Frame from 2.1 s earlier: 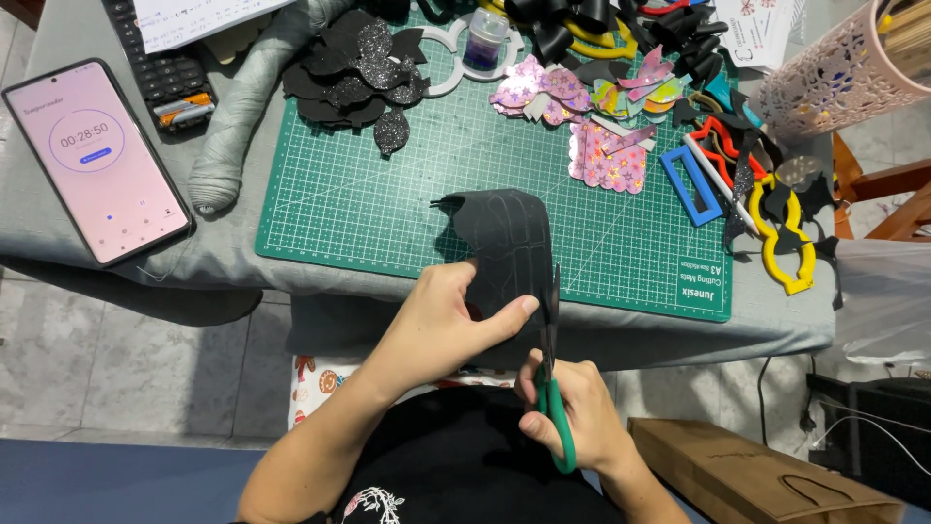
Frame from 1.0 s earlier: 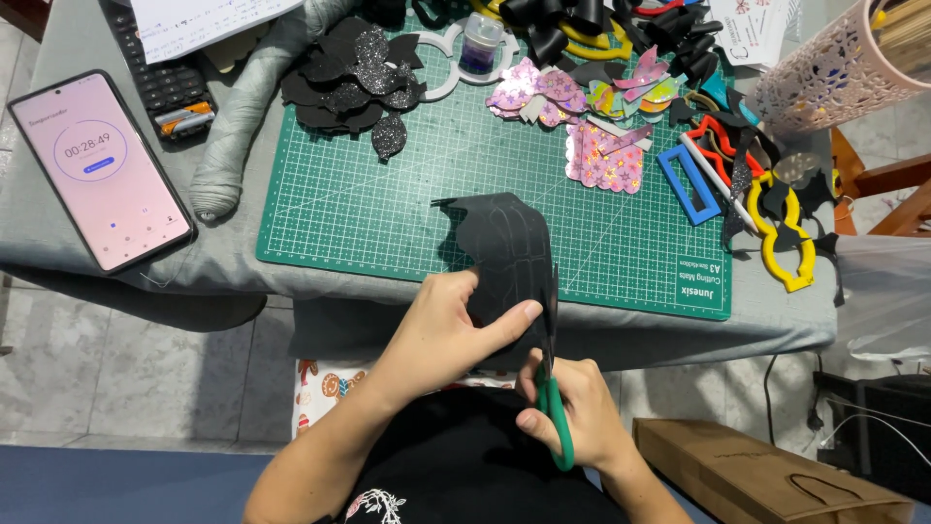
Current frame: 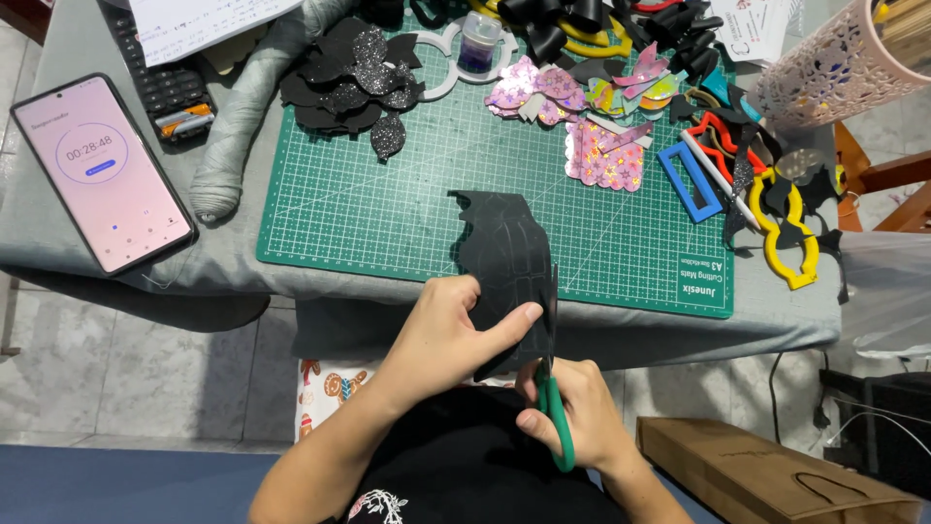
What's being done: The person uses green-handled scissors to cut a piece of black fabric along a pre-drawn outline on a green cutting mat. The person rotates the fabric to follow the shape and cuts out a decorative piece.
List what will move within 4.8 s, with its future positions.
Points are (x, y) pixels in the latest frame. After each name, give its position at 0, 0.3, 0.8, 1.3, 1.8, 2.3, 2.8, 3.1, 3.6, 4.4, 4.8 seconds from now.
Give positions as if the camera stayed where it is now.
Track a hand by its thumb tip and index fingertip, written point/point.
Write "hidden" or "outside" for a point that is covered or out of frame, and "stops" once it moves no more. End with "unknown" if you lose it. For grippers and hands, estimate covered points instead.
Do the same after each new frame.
green-handled scissors: (548, 365) (549, 365) (549, 364) (551, 370) (552, 374) (558, 377) (560, 386) (559, 385) (563, 377) stops
black fabric with drawn outlines: (509, 275) (510, 275) (510, 271) (515, 279) (517, 280) (523, 259) (522, 267) (522, 266) (527, 276) stops
left hand: (535, 311)/(453, 322) (535, 310)/(453, 324) (523, 289)/(518, 251) (531, 306)/(522, 263) (532, 309)/(522, 270) (537, 290)/(500, 269) (537, 304)/(489, 289) (535, 303)/(484, 288) (541, 313)/(487, 299) (543, 301)/(526, 242) (540, 303)/(523, 246)
right hand: (519, 416)/(534, 403) (516, 412)/(540, 410) (514, 409)/(538, 411) (523, 409)/(533, 401) (520, 404)/(542, 409) (521, 394)/(543, 406) (533, 401)/(550, 403) (532, 394)/(552, 403) (533, 398)/(555, 396) (527, 402)/(553, 385) (531, 401)/(557, 394)

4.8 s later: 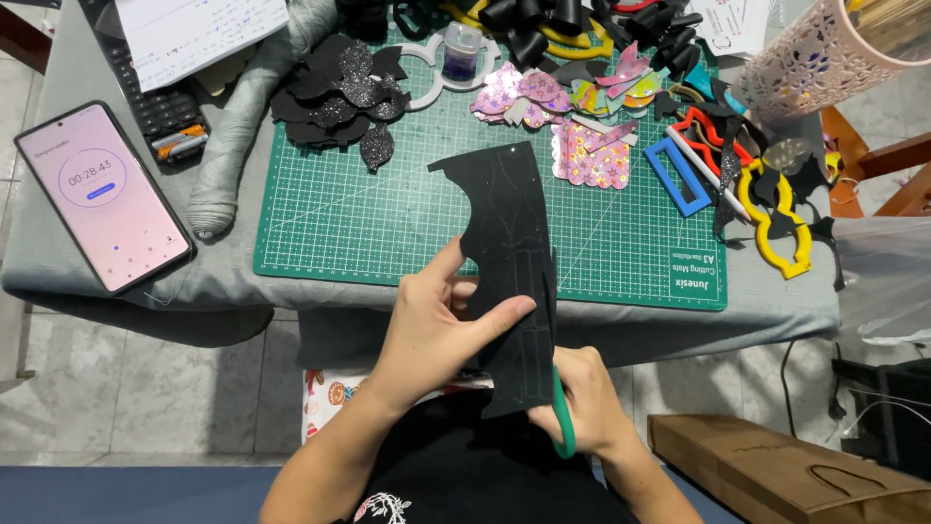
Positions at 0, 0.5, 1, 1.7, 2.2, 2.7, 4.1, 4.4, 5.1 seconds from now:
green-handled scissors: (557, 374) (558, 362) (557, 366) (558, 357) (561, 350) (562, 350) (572, 339) stops
black fabric with drawn outlines: (514, 275) (518, 286) (519, 287) (525, 288) (530, 292) (531, 292) (551, 284) (548, 276) (536, 284)
left hand: (527, 304)/(508, 248) (533, 315)/(516, 244) (533, 314)/(517, 249) (536, 306)/(510, 234) (541, 313)/(517, 235) (542, 315)/(520, 238) (551, 313)/(502, 330) (539, 296)/(528, 290) (531, 300)/(510, 288)
right hand: (528, 401)/(553, 393) (520, 392)/(551, 385) (524, 387)/(556, 392) (529, 379)/(557, 384) (526, 374)/(549, 379) (530, 376)/(558, 382) (532, 364)/(532, 358) (537, 380)/(547, 384) (547, 396)/(567, 393)

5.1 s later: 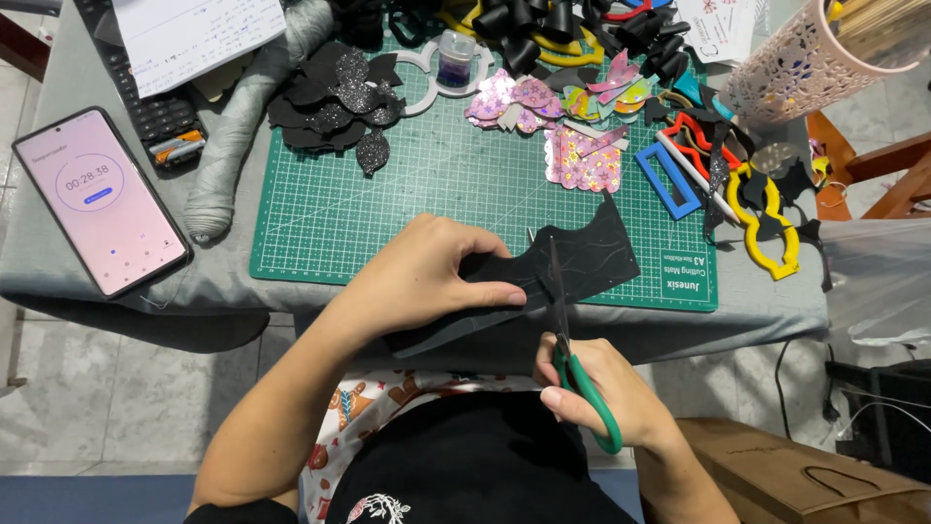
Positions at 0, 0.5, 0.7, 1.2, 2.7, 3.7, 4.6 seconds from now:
green-handled scissors: (563, 344) (564, 348) (565, 347) (548, 332) (547, 331) stops
black fabric with drawn outlines: (527, 282) (522, 283) (518, 284) (512, 265) (502, 267) (512, 250) (534, 261)
left hand: (522, 298)/(502, 287) (523, 303)/(504, 284) (520, 300)/(512, 294) (469, 325)/(508, 294) (539, 291)/(532, 321) (529, 281)/(513, 311) (532, 285)/(522, 304)
right hand: (538, 393)/(559, 390) (538, 398)/(564, 401) (540, 399)/(564, 401) (510, 371)/(525, 376) (513, 373)/(524, 378) (528, 384)/(521, 378) (521, 370)/(519, 367)

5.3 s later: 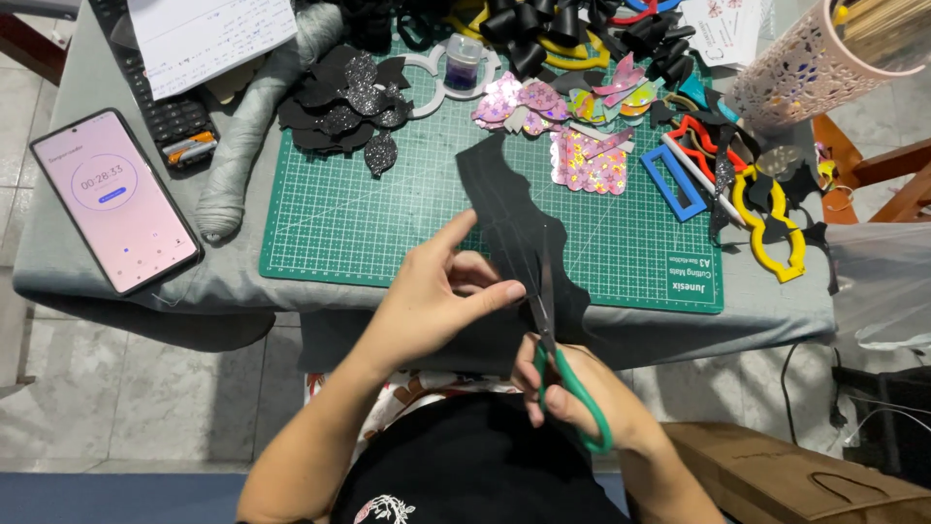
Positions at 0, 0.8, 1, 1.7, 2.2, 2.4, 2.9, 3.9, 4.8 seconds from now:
green-handled scissors: (548, 341) (553, 346) (551, 349) (551, 353) stops
black fabric with drawn outlines: (524, 243) (534, 242) (534, 242) (537, 245) (540, 245) (540, 245) (540, 240) (544, 238) (549, 244)
left hand: (518, 293)/(488, 214) (525, 297)/(506, 215) (527, 294)/(504, 215) (530, 301)/(509, 224) (531, 303)/(508, 221) (532, 304)/(508, 222) (530, 294)/(509, 215) (534, 302)/(515, 224) (538, 305)/(525, 226)
right hand: (548, 397)/(537, 391) (544, 399)/(548, 396) (547, 402)/(544, 396) (545, 406)/(544, 399) (538, 406)/(549, 404) (535, 408)/(551, 405) (529, 407)/(551, 409) stops

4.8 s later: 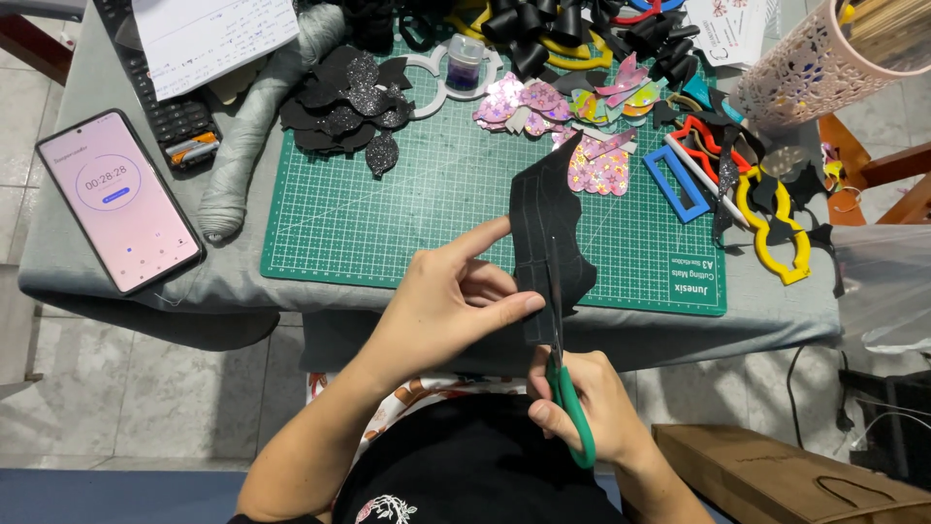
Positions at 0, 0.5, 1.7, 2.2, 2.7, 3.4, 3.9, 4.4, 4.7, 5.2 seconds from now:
black fabric with drawn outlines: (548, 243) (545, 243) (550, 257) (549, 258) (554, 267) (552, 272) (553, 280) (550, 282) stops
left hand: (537, 304)/(525, 225) (533, 278)/(495, 302) (538, 289)/(508, 311) (538, 288)/(511, 309) (541, 285)/(511, 305) (537, 262)/(526, 272) (540, 272)/(527, 285) (540, 259)/(534, 265) (544, 273)/(532, 282) (542, 273)/(530, 284)
right hand: (528, 403)/(547, 406) (526, 404)/(543, 400) (531, 402)/(539, 390) (524, 394)/(543, 397) (533, 400)/(539, 389) (524, 395)/(543, 399) (528, 391)/(539, 389) (525, 390)/(544, 394) (536, 401)/(535, 382) (524, 389)/(543, 391)

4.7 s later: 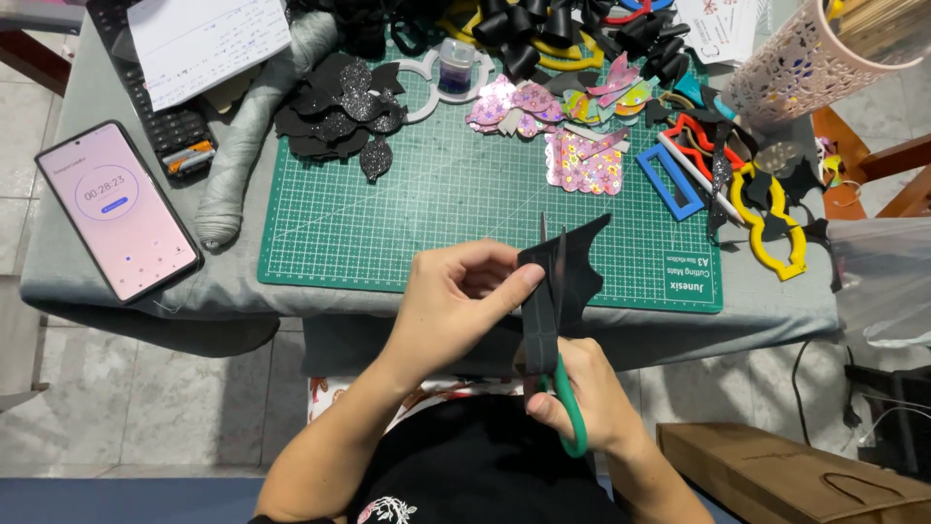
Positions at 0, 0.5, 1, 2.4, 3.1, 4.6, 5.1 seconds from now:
green-handled scissors: (557, 345) (557, 343) (561, 334) (582, 187) (561, 307) (563, 307) (584, 311)
black fabric with drawn outlines: (547, 288) (545, 287) (548, 298) (524, 179) (508, 237) (514, 262) (496, 281)
scalloped black fabric strip: hidden hidden hidden (516, 263) (522, 205) stops
left hand: (538, 273)/(526, 282) (535, 273)/(524, 284) (547, 274)/(542, 279) (554, 136)/(562, 137) (535, 223)/(541, 229) (543, 264)/(549, 270) (517, 265)/(522, 275)
right hand: (531, 401)/(532, 382) (520, 389)/(540, 391) (536, 385)/(528, 373) (541, 225)/(548, 250) (530, 370)/(542, 343) (525, 357)/(545, 358) (546, 350)/(562, 360)

